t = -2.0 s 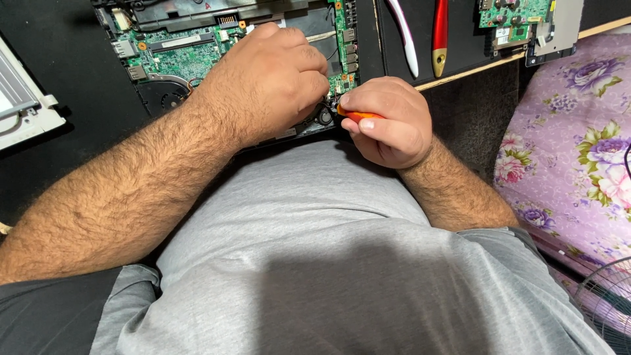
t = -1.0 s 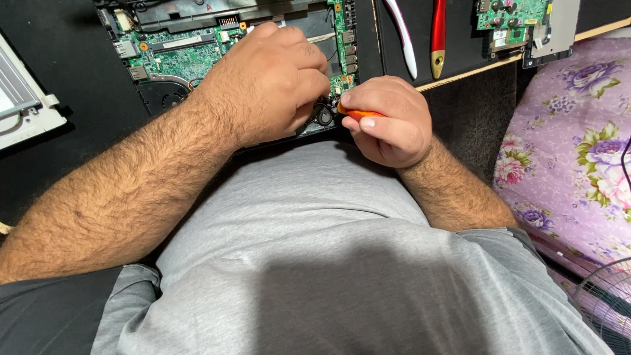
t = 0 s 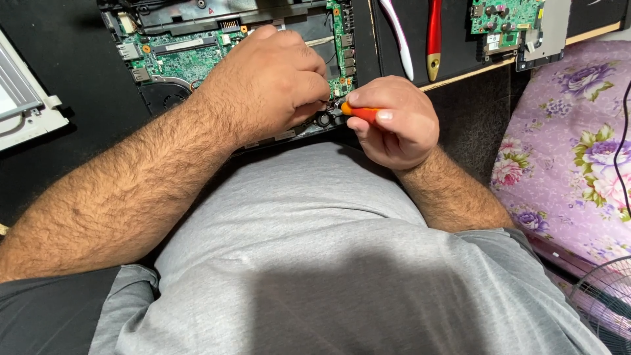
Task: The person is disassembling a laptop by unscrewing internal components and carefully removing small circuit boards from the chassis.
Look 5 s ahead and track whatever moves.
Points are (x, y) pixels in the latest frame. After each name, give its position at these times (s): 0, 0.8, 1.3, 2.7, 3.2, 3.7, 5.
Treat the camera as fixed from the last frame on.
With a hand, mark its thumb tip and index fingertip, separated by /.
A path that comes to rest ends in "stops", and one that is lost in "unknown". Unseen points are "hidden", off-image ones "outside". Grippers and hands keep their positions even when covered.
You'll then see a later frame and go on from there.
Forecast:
orange and red screwdriver: (366, 114) (376, 118) (371, 118) (374, 130) (371, 128) (367, 127) (358, 121)
right hand: (355, 119)/(381, 115) (358, 135)/(403, 122) (357, 133)/(394, 124) (358, 140)/(380, 133) (355, 135)/(376, 133) (348, 133)/(369, 132) (341, 126)/(361, 125)

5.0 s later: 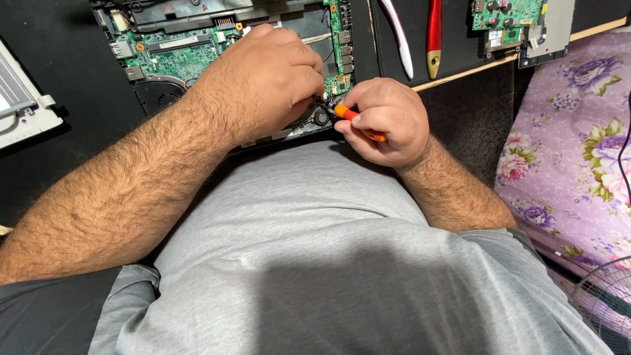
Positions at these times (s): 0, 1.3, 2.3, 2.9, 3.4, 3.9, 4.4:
left hand: (312, 94)/(311, 94) (313, 95)/(308, 94) (315, 91)/(306, 94) (317, 91)/(307, 91) (319, 106)/(310, 95) stops
right hand: (338, 124)/(358, 124) (336, 119)/(354, 112) (337, 118)/(356, 112) (339, 116)/(359, 109) (346, 119)/(368, 110) (339, 123)/(353, 113) (340, 121)/(351, 112)

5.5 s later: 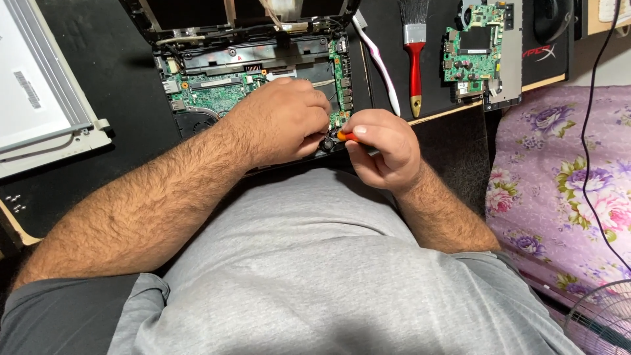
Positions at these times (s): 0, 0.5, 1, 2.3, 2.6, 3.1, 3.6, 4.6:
orange and red screwdriver: (353, 138) (356, 136) (350, 136) (338, 133) (337, 130) (332, 135) (340, 126) (330, 132)
right hand: (347, 145)/(354, 131) (350, 143)/(357, 131) (350, 139)/(354, 129) (343, 137)/(343, 130) (343, 135)/(339, 124) (338, 143)/(337, 133) (343, 129)/(335, 101) (326, 140)/(333, 134)

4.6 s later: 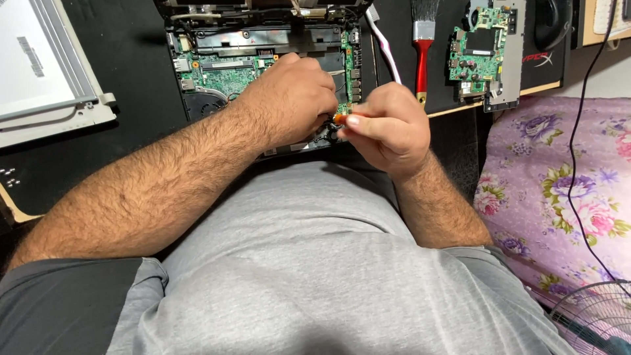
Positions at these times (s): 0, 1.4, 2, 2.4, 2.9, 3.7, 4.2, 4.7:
left hand: (329, 114)/(320, 117) (331, 127)/(319, 113) (349, 125)/(337, 123) (344, 127)/(338, 122) (323, 98)/(324, 99) (328, 121)/(321, 105) (326, 121)/(321, 105) (322, 117)/(318, 104)
right hand: (339, 128)/(348, 120) (340, 135)/(350, 115) (339, 125)/(343, 120) (347, 130)/(345, 118) (358, 119)/(357, 108) (343, 126)/(349, 123) (333, 132)/(353, 114) (351, 120)/(356, 114)

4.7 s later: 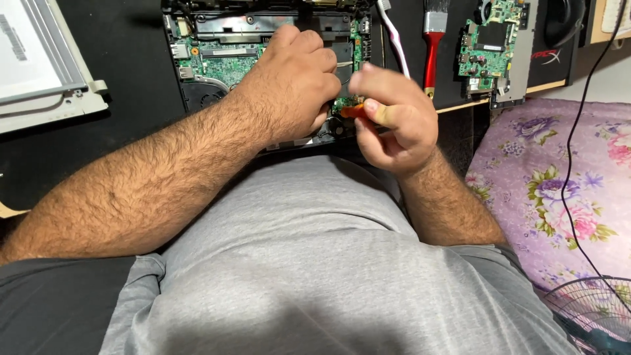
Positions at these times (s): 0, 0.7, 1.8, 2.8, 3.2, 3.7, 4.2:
left hand: (327, 110)/(322, 97) (325, 108)/(320, 95) (343, 100)/(325, 106) (339, 95)/(325, 98) (336, 99)/(328, 96) (329, 98)/(323, 95) (329, 100)/(321, 95)
right hand: (361, 116)/(368, 111) (351, 126)/(369, 117) (343, 122)/(349, 114) (346, 107)/(342, 99) (347, 109)/(348, 106) (347, 107)/(344, 97) (347, 105)/(350, 102)

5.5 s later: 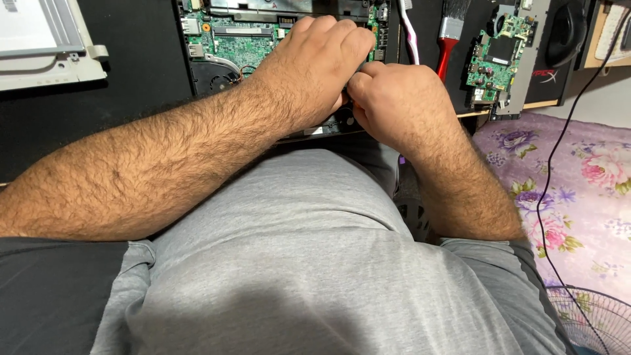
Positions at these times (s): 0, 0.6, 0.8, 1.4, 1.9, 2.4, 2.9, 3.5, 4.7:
orange and red screwdriver: hidden (375, 99) (369, 99) (364, 98) (362, 98) (370, 105) (378, 105) (375, 106) (366, 100)
left hand: (331, 92)/(361, 48) (348, 90)/(337, 84) (347, 95)/(338, 82) (345, 97)/(337, 80) (348, 101)/(345, 74) (349, 101)/(344, 82) (352, 94)/(342, 97) stops
right hand: (360, 98)/(372, 99) (371, 103)/(363, 98) (364, 98)/(368, 95) (365, 99)/(372, 93) (361, 98)/(367, 90) (360, 110)/(357, 98) (364, 105)/(359, 100) (358, 110)/(361, 104) (361, 105)/(368, 99)

